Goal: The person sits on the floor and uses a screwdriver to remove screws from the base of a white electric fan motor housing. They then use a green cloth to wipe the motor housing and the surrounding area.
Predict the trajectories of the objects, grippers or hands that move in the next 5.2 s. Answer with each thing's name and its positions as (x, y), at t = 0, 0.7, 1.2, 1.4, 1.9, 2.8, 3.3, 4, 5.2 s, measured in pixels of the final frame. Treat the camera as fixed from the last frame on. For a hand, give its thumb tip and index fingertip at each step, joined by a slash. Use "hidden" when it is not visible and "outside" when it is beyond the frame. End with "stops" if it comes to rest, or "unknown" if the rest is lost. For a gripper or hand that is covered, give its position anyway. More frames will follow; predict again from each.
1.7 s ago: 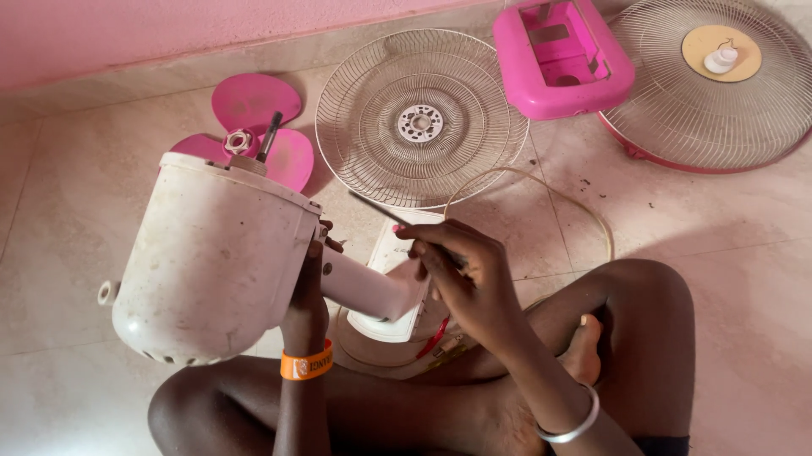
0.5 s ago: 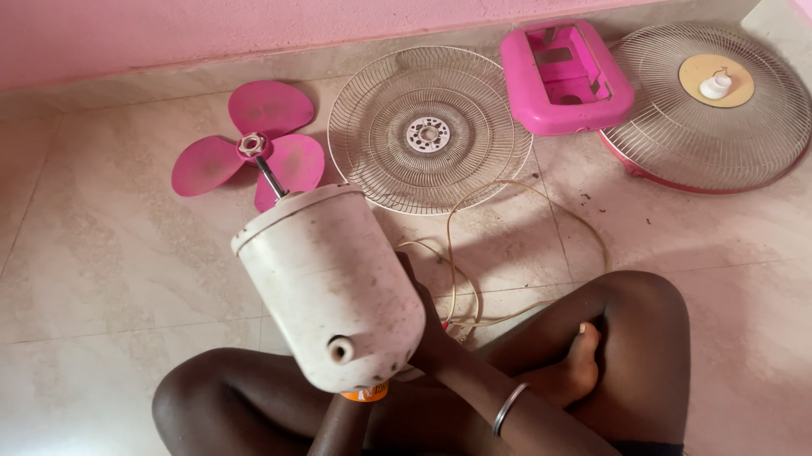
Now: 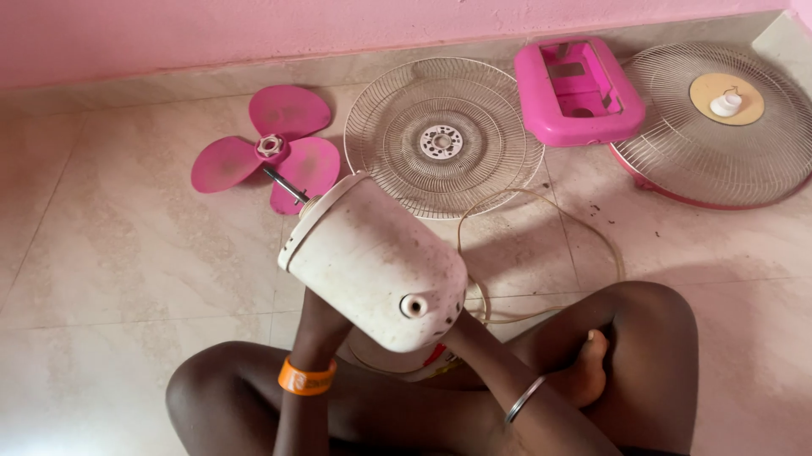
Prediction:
white fan motor housing with stand: (374, 266) (399, 226) (377, 197) (392, 197) (389, 195) (402, 202) (400, 204) (398, 203) (401, 219)
metal screwdriver with dark handle: hidden hidden (511, 200) (518, 226) (419, 326) (384, 302) (385, 302) (384, 298) (397, 322)
left hand: (375, 289)/(356, 253) (387, 274)/(373, 240) (381, 251)/(366, 223) (390, 254)/(372, 227) (392, 251)/(365, 219) (401, 261)/(370, 221) (403, 262)/(373, 227) (402, 259)/(375, 229) (401, 272)/(376, 237)
right hand: (387, 313)/(383, 269) (476, 232)/(462, 206) (511, 216)/(495, 212) (523, 243)/(516, 213) (426, 345)/(422, 313) (377, 341)/(390, 307) (380, 337)/(393, 306) (384, 341)/(394, 303) (397, 354)/(407, 321)

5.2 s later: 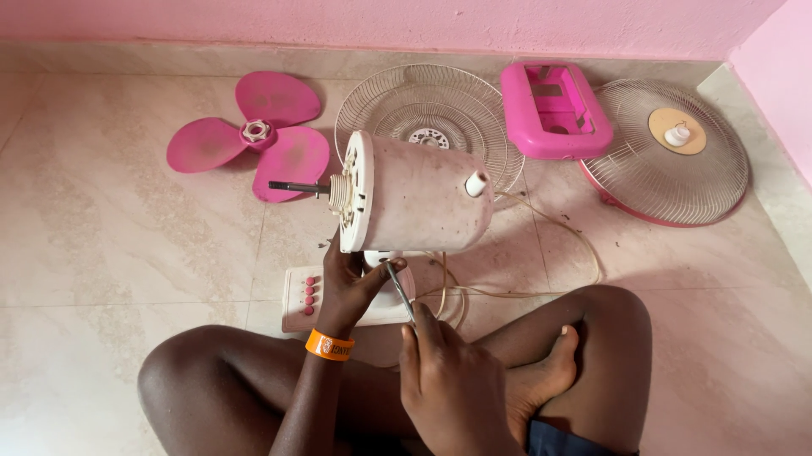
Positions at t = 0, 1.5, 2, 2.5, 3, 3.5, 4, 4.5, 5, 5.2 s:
white fan motor housing with stand: (406, 212) (384, 228) (383, 227) (381, 225) (380, 221) (382, 221) (381, 233) (374, 241) (340, 281) (319, 285)
metal screwdriver with dark handle: (407, 304) (481, 249) (476, 253) (474, 253) (480, 260) (488, 268) (491, 249) (494, 229) stops
left hand: (402, 261)/(378, 227) (368, 270)/(353, 224) (370, 269)/(360, 239) (369, 262)/(361, 249) (366, 258)/(355, 232) (371, 260)/(350, 225) (388, 265)/(367, 244) (384, 266)/(364, 248) (377, 320)/(365, 299) (365, 311)/(351, 290)
right hand: (408, 333)/(416, 304) (483, 258)/(486, 259) (474, 259)/(480, 257) (471, 260)/(480, 255) (437, 265)/(437, 249) (432, 259)/(444, 232) (433, 259)/(449, 229) (438, 252)/(443, 250) (436, 248)/(435, 238) (436, 250)/(434, 240)

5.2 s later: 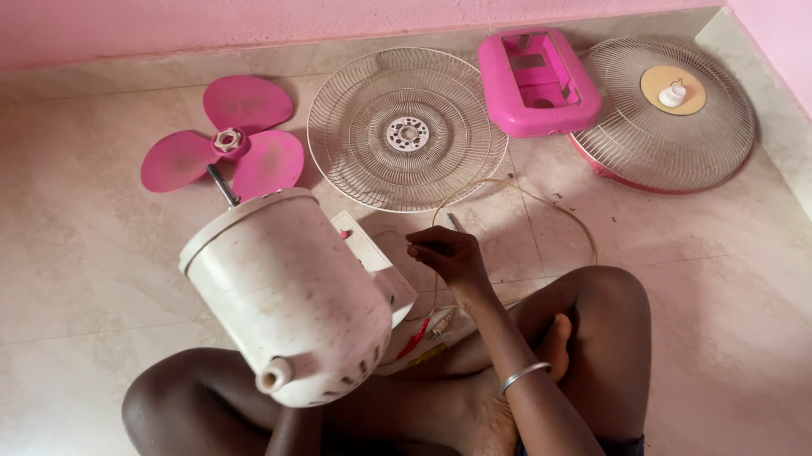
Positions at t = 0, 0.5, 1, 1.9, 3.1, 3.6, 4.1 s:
white fan motor housing with stand: (294, 298) (282, 333) (277, 339) (275, 338) (390, 256) (378, 257) (386, 247)
left hand: (344, 320)/(330, 298) (327, 271)/(310, 249) (323, 261)/(308, 240) (311, 250)/(295, 228) (372, 319)/(357, 288) (365, 321)/(367, 300) (373, 300)/(332, 269)
right hand: (411, 252)/(409, 241) (384, 279)/(379, 264) (381, 293)/(378, 276) (390, 296)/(374, 279) (378, 324)/(379, 308) (399, 292)/(394, 275) (406, 286)/(403, 268)

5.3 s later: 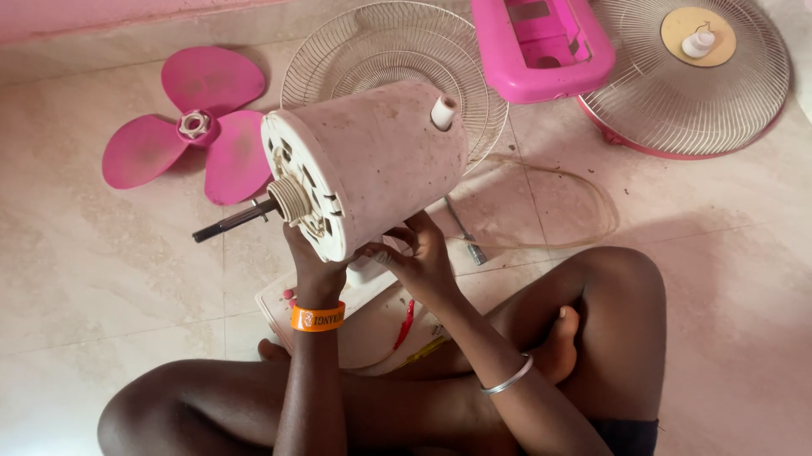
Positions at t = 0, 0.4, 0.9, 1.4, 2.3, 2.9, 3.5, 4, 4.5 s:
white fan motor housing with stand: (365, 184) (310, 185) (237, 184) (215, 192) (350, 194) (370, 167) (363, 171) (333, 164) (329, 157)
metal screwdriver with dark handle: (466, 233) (466, 233) (466, 233) (466, 233) (466, 233) (466, 233) (456, 223) (474, 242) (451, 276)
beige power cord with red tape: (527, 222) (527, 222) (506, 236) (514, 212) (529, 217) stops
left hand: (368, 241)/(332, 202) (334, 248)/(301, 216) (305, 224)/(289, 202) (309, 236)/(276, 188) (378, 244)/(336, 208) (389, 225)/(338, 189) (357, 216)/(314, 195) (333, 199)/(313, 183) (329, 196)/(329, 181)
right hand: (367, 250)/(377, 212) (393, 266)/(396, 269) (388, 364)/(396, 360) (450, 283)/(451, 280) (460, 235)/(465, 239) (444, 233)/(442, 244) (481, 231)/(487, 220) (480, 240)/(499, 211) (511, 234)/(502, 229)

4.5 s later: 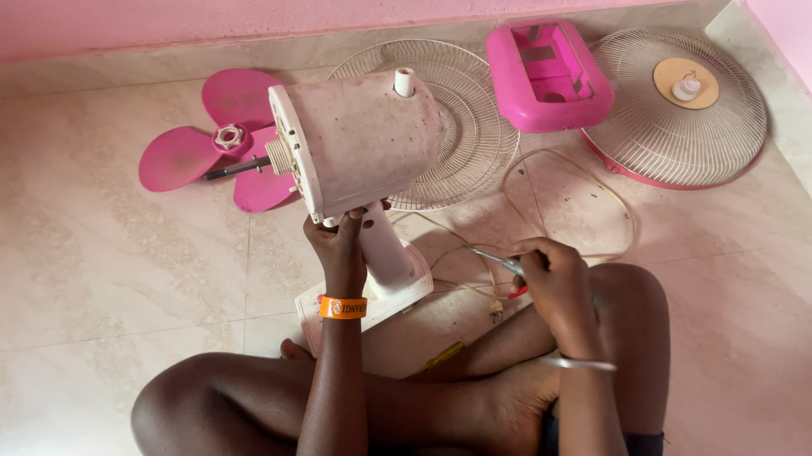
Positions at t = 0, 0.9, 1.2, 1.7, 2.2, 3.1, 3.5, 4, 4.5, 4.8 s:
white fan motor housing with stand: (358, 171) (356, 170) (356, 170) (358, 169) (367, 169) (370, 170) (372, 172) (374, 174) (375, 176) (380, 177)
right hand: (523, 254)/(513, 249) (419, 288)/(414, 257) (415, 286)/(411, 255) (404, 291)/(405, 259) (416, 311)/(408, 269) (391, 304)/(407, 264) (394, 287)/(407, 262) (387, 292)/(402, 286) (426, 272)/(396, 286) (395, 291)/(409, 279)

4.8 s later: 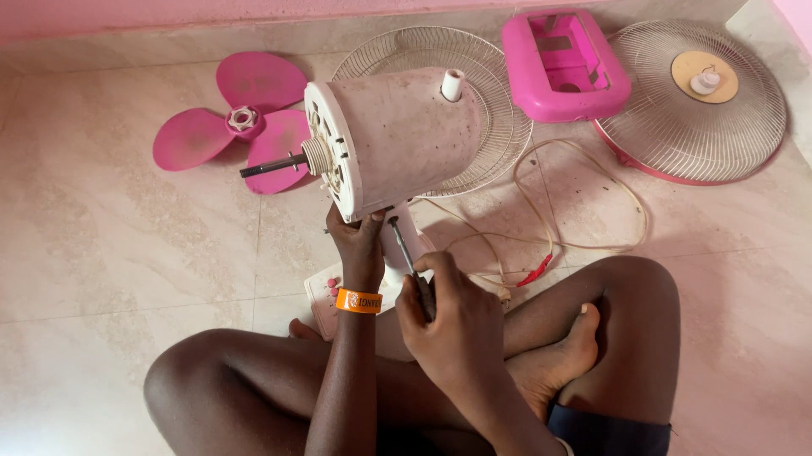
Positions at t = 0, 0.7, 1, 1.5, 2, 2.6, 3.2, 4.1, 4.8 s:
white fan motor housing with stand: (393, 167) (395, 171) (397, 177) (401, 178) (401, 180) (402, 183) (401, 182) (408, 181) (418, 189)
metal screwdriver with dark handle: (414, 270) (411, 263) (424, 273) (417, 256) (414, 258) (418, 271) (418, 271) (415, 262) (437, 288)
left hand: (379, 210)/(369, 191) (381, 211)/(372, 194) (381, 215)/(369, 195) (383, 216)/(371, 198) (385, 217)/(371, 195) (388, 219)/(373, 202) (387, 218)/(375, 199) (396, 220)/(377, 199) (404, 227)/(378, 200)
right hand: (408, 282)/(423, 270) (415, 275)/(425, 274) (433, 263)/(435, 283) (425, 284)/(426, 264) (418, 279)/(419, 254) (427, 271)/(395, 263) (419, 282)/(421, 262) (415, 270)/(414, 254) (444, 275)/(439, 265)

